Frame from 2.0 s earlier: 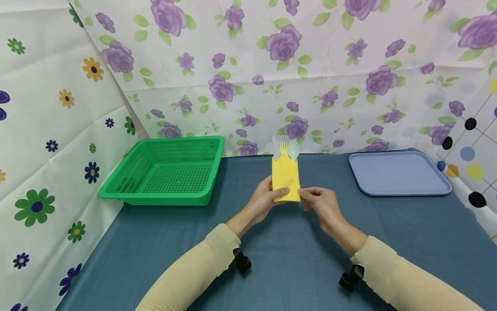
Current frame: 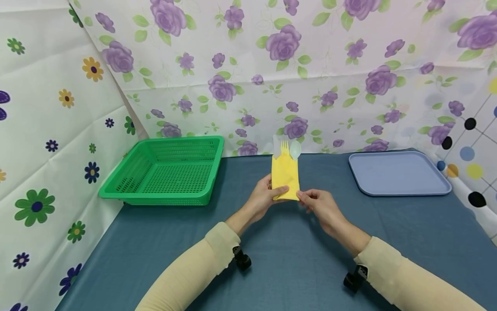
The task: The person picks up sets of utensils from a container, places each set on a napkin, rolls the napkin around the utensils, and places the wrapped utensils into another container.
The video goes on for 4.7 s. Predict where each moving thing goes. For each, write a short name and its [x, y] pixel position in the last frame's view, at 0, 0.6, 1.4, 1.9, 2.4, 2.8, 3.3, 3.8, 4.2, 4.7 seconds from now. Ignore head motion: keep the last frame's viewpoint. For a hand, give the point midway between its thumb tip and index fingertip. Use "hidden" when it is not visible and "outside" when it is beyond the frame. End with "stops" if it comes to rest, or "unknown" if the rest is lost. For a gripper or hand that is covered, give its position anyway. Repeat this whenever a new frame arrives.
yellow napkin bundle with plastic utensils: [285, 170] [285, 170] [286, 172] [287, 174] [283, 171] [283, 172] [282, 170] [277, 167] [268, 164] [259, 159]
left hand: [284, 179] [283, 179] [284, 181] [284, 183] [280, 179] [280, 180] [277, 177] [271, 175] [263, 171] [255, 168]
right hand: [292, 194] [292, 196] [293, 190] [291, 189] [290, 188] [289, 188] [289, 187] [283, 184] [275, 181] [266, 176]

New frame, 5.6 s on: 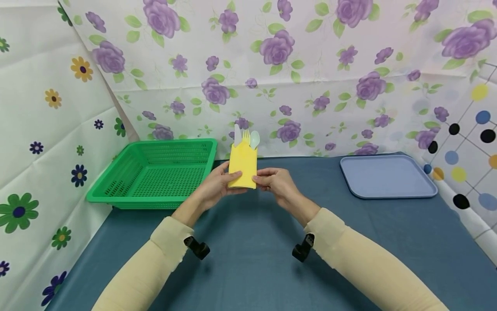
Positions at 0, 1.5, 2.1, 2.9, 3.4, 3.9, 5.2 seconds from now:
yellow napkin bundle with plastic utensils: [244, 159] [227, 157] [216, 157] [206, 158] [201, 160] [197, 161] [189, 161]
left hand: [240, 166] [224, 166] [214, 166] [204, 167] [199, 167] [195, 167] [186, 168]
right hand: [250, 175] [232, 172] [221, 173] [212, 174] [209, 174] [208, 176] [199, 182]

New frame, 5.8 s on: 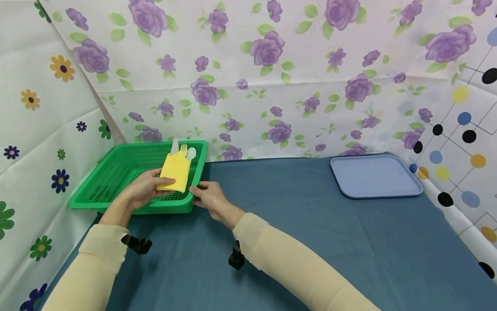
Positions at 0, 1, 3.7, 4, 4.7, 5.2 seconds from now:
yellow napkin bundle with plastic utensils: [176, 168] [181, 178] hidden [185, 183] stops
left hand: [175, 172] [181, 186] unknown

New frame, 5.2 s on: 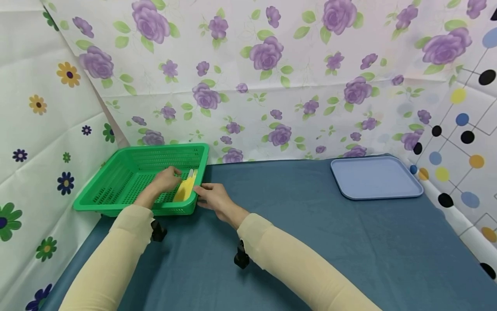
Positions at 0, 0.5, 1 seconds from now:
left hand: [181, 175] [187, 161] [201, 155]
right hand: [195, 185] [205, 181] [223, 173]

